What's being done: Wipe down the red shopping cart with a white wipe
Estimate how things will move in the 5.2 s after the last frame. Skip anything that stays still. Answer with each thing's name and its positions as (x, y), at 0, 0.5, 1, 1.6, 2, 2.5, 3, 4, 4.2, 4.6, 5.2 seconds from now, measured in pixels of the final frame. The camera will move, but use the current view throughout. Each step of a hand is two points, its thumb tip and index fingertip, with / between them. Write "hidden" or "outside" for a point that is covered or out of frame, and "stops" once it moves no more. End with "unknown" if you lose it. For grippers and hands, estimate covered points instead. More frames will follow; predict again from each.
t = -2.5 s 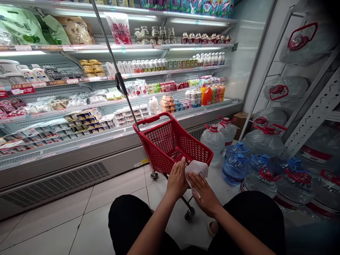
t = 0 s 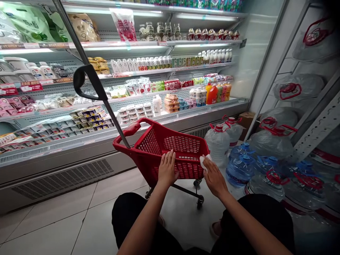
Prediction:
small red shopping cart: (165, 156) (166, 156) (172, 154) (177, 150) (177, 151) (180, 149) (183, 151) (187, 152) (190, 152) (195, 155) (194, 156)
white wipe: (205, 162) (198, 158) (204, 170) (204, 171) (205, 165) (199, 163) (196, 174) (207, 146) (196, 159) (227, 145) (229, 148)
left hand: (178, 170)/(175, 153) (181, 169)/(180, 151) (179, 161)/(173, 149) (206, 179)/(197, 158) (192, 172)/(184, 155) (193, 176)/(185, 159) (190, 172)/(183, 157) (178, 170)/(169, 155) (184, 166)/(174, 152) (185, 169)/(178, 152) (183, 167)/(176, 152)
right hand: (203, 171)/(200, 158) (195, 163)/(190, 154) (206, 180)/(199, 169) (204, 183)/(195, 173) (207, 177)/(199, 166) (205, 172)/(194, 165) (194, 193)/(185, 186) (203, 157)/(197, 152) (194, 170)/(186, 163) (220, 156)/(213, 148) (220, 159)/(213, 150)

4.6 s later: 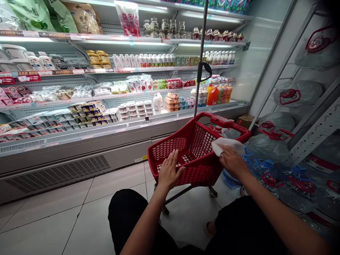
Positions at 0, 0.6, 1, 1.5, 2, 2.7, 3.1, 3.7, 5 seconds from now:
white wipe: (226, 147) (228, 149) (198, 160) (226, 148) (229, 147) (207, 156) (225, 144) (217, 143) (204, 150)
left hand: (184, 168)/(177, 151) (182, 166)/(176, 151) (187, 168)/(181, 152) (186, 167)/(179, 151) (186, 168)/(180, 152) (176, 163)/(173, 150) (188, 167)/(183, 152) (185, 178)/(179, 155) (182, 181)/(175, 159)
right hand: (219, 157)/(213, 148) (219, 159)/(212, 150) (195, 170)/(189, 161) (215, 159)/(208, 152) (221, 158)/(215, 153) (202, 166)/(193, 156) (217, 155)/(211, 145) (214, 153)/(209, 145) (202, 161)/(195, 154)

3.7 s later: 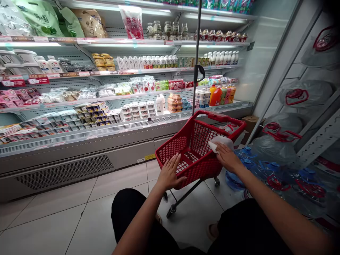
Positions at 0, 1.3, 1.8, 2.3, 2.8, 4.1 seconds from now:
small red shopping cart: (197, 151) (192, 150) (188, 150) stops
white wipe: (220, 144) (207, 151) (203, 150) (188, 175) (210, 171) (221, 173)
left hand: (187, 178)/(181, 155) (184, 181)/(177, 159) (183, 181)/(175, 161) (183, 181)/(180, 160) (190, 178)/(187, 157) (193, 174)/(193, 152)
right hand: (217, 154)/(211, 146) (205, 162)/(198, 155) (204, 161)/(196, 153) (193, 192)/(180, 180) (205, 184)/(199, 169) (216, 186)/(211, 172)

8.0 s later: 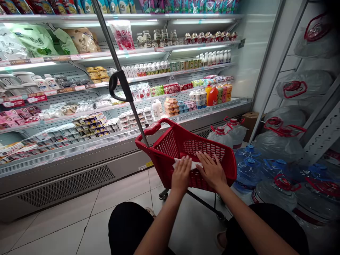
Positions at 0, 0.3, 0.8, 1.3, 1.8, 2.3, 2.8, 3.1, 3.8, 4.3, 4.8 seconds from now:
small red shopping cart: (187, 157) (187, 157) (186, 157) (184, 157) (185, 154) (187, 152) (189, 149) (188, 150) (185, 150) (189, 151) (192, 151)
white wipe: (184, 165) (179, 160) (193, 167) (152, 148) (185, 161) (192, 165) (190, 164) (184, 167) (170, 169) (177, 175) (184, 182)
left hand: (184, 169)/(189, 158) (178, 166)/(185, 155) (188, 172)/(196, 163) (157, 155)/(160, 146) (183, 169)/(189, 158) (199, 175)/(204, 165) (192, 175)/(197, 165) (187, 178)/(192, 169) (169, 179)/(172, 167) (188, 190)/(195, 179) (181, 186)/(177, 162)
right hand: (197, 165)/(196, 152) (205, 165)/(200, 155) (203, 165)/(202, 153) (198, 173)/(191, 161) (200, 166)/(198, 154) (200, 166)/(200, 153) (199, 163)/(199, 152) (198, 165)/(196, 152) (182, 175)/(180, 160) (186, 191)/(180, 170) (186, 187)/(175, 174)

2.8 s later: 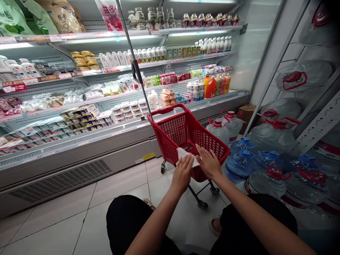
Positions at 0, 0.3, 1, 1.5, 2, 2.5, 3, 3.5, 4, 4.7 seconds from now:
small red shopping cart: (186, 142) (185, 143) (182, 143) (187, 144) (189, 145) (190, 144) (189, 144) (188, 151) (189, 151) (190, 148)
white wipe: (187, 157) (181, 161) (167, 164) (174, 169) (181, 176) (206, 171) (206, 172) (200, 163) (204, 157) (205, 151)
left hand: (189, 169)/(194, 158) (184, 172)/(190, 163) (166, 173)/(168, 161) (185, 184)/(192, 172) (178, 179)/(174, 156) (190, 179)/(186, 154) (197, 181)/(191, 157) (171, 170)/(164, 156) (178, 175)/(170, 158) (178, 172)/(169, 155)
right hand: (196, 157)/(196, 145) (195, 158)/(193, 146) (179, 169)/(177, 154) (183, 185)/(178, 164) (183, 180)/(172, 168) (205, 181)/(199, 167) (207, 177)/(201, 164) (204, 173)/(195, 162) (205, 166)/(198, 155) (204, 158)/(196, 149)

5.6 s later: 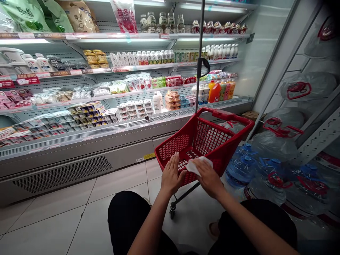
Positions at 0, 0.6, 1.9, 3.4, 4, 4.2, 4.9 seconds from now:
small red shopping cart: (201, 148) (204, 148) (199, 147) (188, 144) (183, 147) stops
white wipe: (198, 165) (204, 162) (202, 159) (190, 158) (192, 153) (197, 149) (194, 161)
left hand: (186, 170)/(179, 154) (189, 166)/(182, 150) (201, 171)/(193, 152) (182, 175)/(173, 158) (182, 182)/(170, 156) (179, 179)/(170, 154) (189, 182)/(183, 158)
right hand: (198, 171)/(192, 159) (203, 169)/(199, 156) (202, 167)/(194, 156) (195, 164)/(185, 154) (193, 160)/(185, 151) (193, 156)/(187, 148) (195, 169)/(187, 160)

